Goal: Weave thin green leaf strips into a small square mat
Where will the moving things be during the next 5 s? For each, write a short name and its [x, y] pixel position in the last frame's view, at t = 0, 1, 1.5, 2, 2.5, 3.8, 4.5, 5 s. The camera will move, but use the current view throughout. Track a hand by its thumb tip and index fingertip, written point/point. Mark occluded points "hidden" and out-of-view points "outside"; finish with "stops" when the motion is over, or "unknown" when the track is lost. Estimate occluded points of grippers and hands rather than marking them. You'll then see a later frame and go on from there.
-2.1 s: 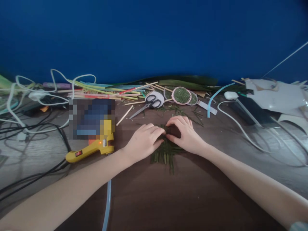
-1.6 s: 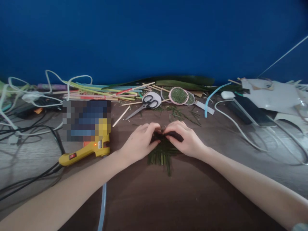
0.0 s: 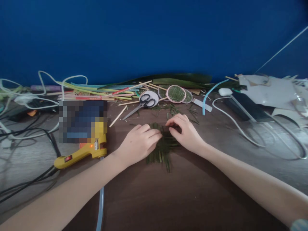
right hand: [172, 128]/[167, 128] [169, 131]/[173, 131] [170, 127]/[173, 130] [172, 131]/[175, 132] [165, 127]/[164, 130] [171, 131]/[163, 132] [164, 130]/[163, 131] [163, 130]/[161, 133]

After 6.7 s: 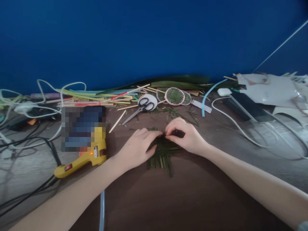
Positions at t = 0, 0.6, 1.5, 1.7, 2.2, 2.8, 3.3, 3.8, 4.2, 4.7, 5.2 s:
left hand: [153, 144]/[161, 135] [156, 150]/[160, 144] [151, 141]/[150, 135] [151, 141]/[150, 136] [151, 141]/[150, 137] [151, 141]/[150, 138] [148, 139]/[150, 139] [151, 140]/[148, 132] [154, 145]/[147, 134] stops
right hand: [167, 136]/[169, 137] [169, 129]/[162, 127] [164, 139]/[164, 134] [165, 140]/[163, 134] [165, 139]/[164, 135] [165, 139]/[165, 135] [168, 140]/[164, 140] [169, 139]/[169, 141] [167, 141]/[163, 135] [166, 141]/[165, 137] [167, 140]/[167, 135]

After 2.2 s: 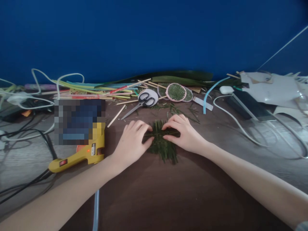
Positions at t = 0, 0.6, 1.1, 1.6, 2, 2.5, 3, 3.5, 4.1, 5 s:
left hand: [151, 137]/[150, 133] [151, 137]/[150, 133] [148, 134]/[150, 134] [151, 136]/[148, 127] [154, 141]/[147, 130] [154, 140]/[148, 132] [153, 139]/[148, 131] [154, 139]/[149, 132] [139, 127]/[147, 130] [150, 137]/[155, 136]
right hand: [165, 135]/[164, 132] [165, 136]/[165, 132] [168, 136]/[164, 136] [169, 136]/[169, 137] [167, 138]/[164, 131] [166, 137]/[165, 133] [167, 137]/[167, 131] [167, 137]/[167, 132] [172, 131]/[169, 130] [172, 137]/[167, 142]

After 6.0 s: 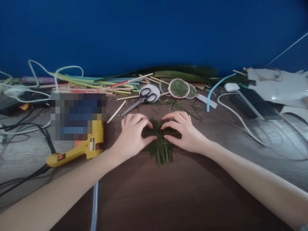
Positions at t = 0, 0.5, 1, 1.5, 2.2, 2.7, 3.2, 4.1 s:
left hand: [155, 137]/[150, 129] [155, 137]/[150, 130] [155, 136]/[150, 129] [154, 137]/[149, 129] [155, 136]/[149, 130] [155, 136]/[153, 130] [151, 129]/[151, 130] [154, 135]/[149, 128]

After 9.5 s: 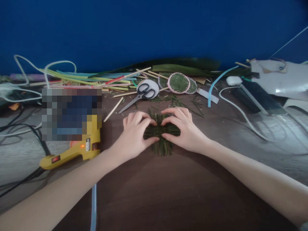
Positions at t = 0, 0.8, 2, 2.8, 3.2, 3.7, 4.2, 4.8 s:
left hand: [157, 138]/[154, 127] [157, 137]/[150, 125] [156, 137]/[151, 125] [157, 137]/[148, 123] [156, 137]/[147, 125] stops

